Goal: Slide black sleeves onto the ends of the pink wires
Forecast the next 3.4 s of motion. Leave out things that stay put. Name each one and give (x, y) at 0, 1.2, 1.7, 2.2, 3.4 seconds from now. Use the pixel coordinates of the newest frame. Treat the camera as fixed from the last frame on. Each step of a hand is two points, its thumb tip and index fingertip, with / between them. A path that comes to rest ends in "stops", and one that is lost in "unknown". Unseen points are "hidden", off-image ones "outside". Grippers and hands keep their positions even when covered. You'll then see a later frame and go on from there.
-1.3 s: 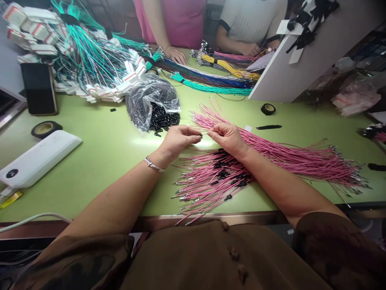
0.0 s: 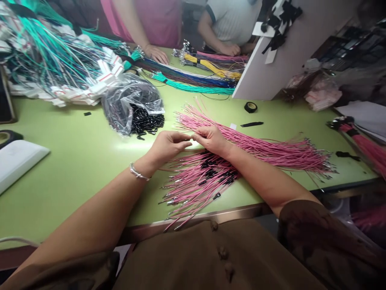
right hand: (190, 136)/(203, 142) (186, 136)/(184, 135) (187, 135)/(185, 133) (190, 136)/(191, 141) (190, 138)/(196, 146)

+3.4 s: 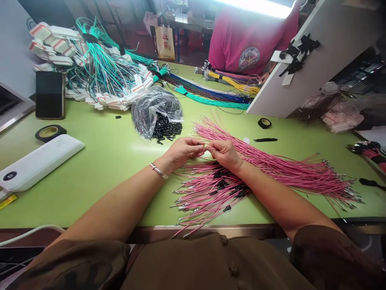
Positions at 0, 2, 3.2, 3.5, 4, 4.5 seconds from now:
pink wire: (206, 145) (207, 145) (202, 150) (203, 151) (200, 153) (206, 154)
small black sleeve: (203, 147) hidden (211, 150) (211, 151) (206, 151) (212, 154)
right hand: (206, 147)/(209, 155) (209, 139)/(208, 146) (214, 154)/(218, 159) (213, 154)/(211, 155) (207, 155)/(208, 154) (211, 152)/(210, 152)

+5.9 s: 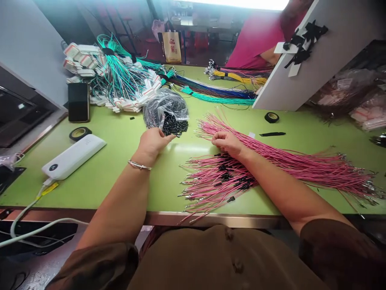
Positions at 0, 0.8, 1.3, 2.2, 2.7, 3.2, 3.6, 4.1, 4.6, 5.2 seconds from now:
pink wire: (212, 140) (209, 142) (207, 147) (208, 146) (209, 149) hidden hidden hidden hidden hidden
small black sleeve: (175, 135) (191, 137) (197, 143) (207, 147) (212, 149) hidden hidden hidden hidden hidden
small black sleeve: hidden hidden hidden hidden hidden hidden (178, 134) (183, 136) (190, 139) (191, 140)
left hand: (171, 137)/(165, 139) (193, 138)/(192, 137) (201, 145)/(200, 142) unknown
right hand: (212, 143)/(214, 143) (209, 143)/(211, 144) (208, 148)/(210, 150) (207, 142)/(207, 146) (213, 150)/(214, 153) (210, 147)/(213, 146) (207, 143)/(209, 144) (208, 144)/(209, 146) (209, 145)/(211, 149) (208, 146)/(210, 150)

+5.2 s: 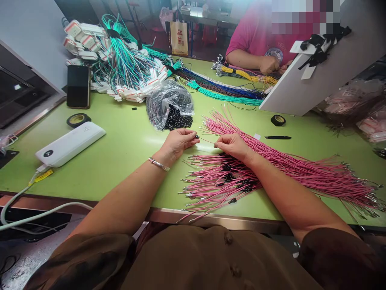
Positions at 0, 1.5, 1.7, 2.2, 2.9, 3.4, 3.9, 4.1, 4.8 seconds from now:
pink wire: (212, 143) (213, 146) (213, 146) (212, 145) (212, 144) (215, 144) (209, 141) (217, 152) hidden
small black sleeve: (197, 137) (198, 140) (198, 140) (206, 144) (207, 142) (213, 145) (207, 141) (223, 153) hidden
left hand: (199, 133)/(195, 134) (201, 138)/(198, 138) (201, 138)/(198, 139) (208, 144)/(209, 142) (212, 138)/(207, 140) (217, 144)/(211, 143) (210, 137)/(211, 138) (207, 150)/(212, 151) (180, 133)/(181, 132)
right hand: (215, 145)/(216, 149) (216, 148)/(216, 152) (216, 148)/(216, 152) (216, 147)/(215, 150) (214, 147)/(215, 151) (213, 144)/(217, 150) (211, 143)/(207, 141) (224, 151)/(223, 153) (208, 147)/(210, 146)

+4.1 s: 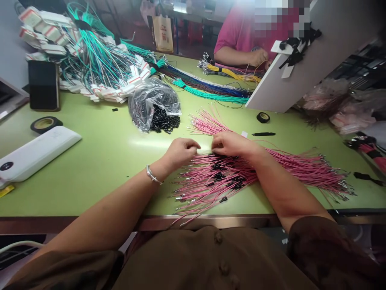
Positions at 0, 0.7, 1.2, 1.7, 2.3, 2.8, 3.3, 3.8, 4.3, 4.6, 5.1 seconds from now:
pink wire: hidden (196, 147) (200, 134) (200, 138) (201, 141) (201, 142) (203, 141) (200, 145) (198, 147) hidden hidden
small black sleeve: hidden (165, 131) (180, 130) (187, 137) (190, 139) (190, 140) (200, 142) (206, 145) (208, 147) hidden hidden
small black sleeve: hidden hidden hidden hidden hidden hidden hidden hidden (170, 135) (178, 130) (196, 127)
left hand: (196, 150)/(202, 151) (167, 134)/(169, 133) (180, 132)/(182, 133) (190, 134)/(187, 136) (193, 137)/(189, 137) (193, 139)/(191, 139) (200, 145)/(201, 142) (196, 146)/(198, 140) (171, 137)/(174, 138) (172, 138)/(177, 138) (197, 126)/(195, 126)
right hand: (213, 151)/(213, 153) (197, 147)/(199, 146) (203, 137)/(203, 138) (203, 140)/(205, 143) (204, 142)/(205, 145) (205, 143)/(205, 145) (201, 140)/(203, 145) (205, 148)/(205, 148) (205, 138)/(204, 140) (205, 143)/(204, 144) (207, 138)/(206, 143)

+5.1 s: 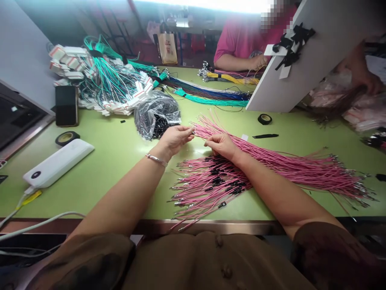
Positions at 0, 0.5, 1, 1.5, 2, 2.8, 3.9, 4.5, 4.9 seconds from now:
pink wire: (204, 139) (203, 139) (203, 146) (204, 148) (201, 163) hidden hidden hidden hidden
small black sleeve: (193, 133) (194, 137) (201, 147) (210, 149) (207, 161) hidden hidden hidden hidden
small black sleeve: hidden hidden hidden hidden hidden (173, 135) (175, 128) (181, 137) (187, 138)
left hand: (194, 132)/(192, 132) (197, 135)/(195, 136) (206, 147)/(201, 146) (199, 146)/(201, 145) (200, 163)/(196, 169) (173, 137)/(174, 137) (178, 128)/(174, 127) (186, 139)/(183, 137) (189, 136)/(186, 135)
right hand: (205, 144)/(204, 148) (205, 146)/(204, 150) (203, 147)/(207, 152) (210, 150)/(209, 152) (203, 143)/(205, 143) (201, 146)/(202, 146) (204, 140)/(203, 141) (202, 143)/(203, 145) (204, 136)/(208, 139)

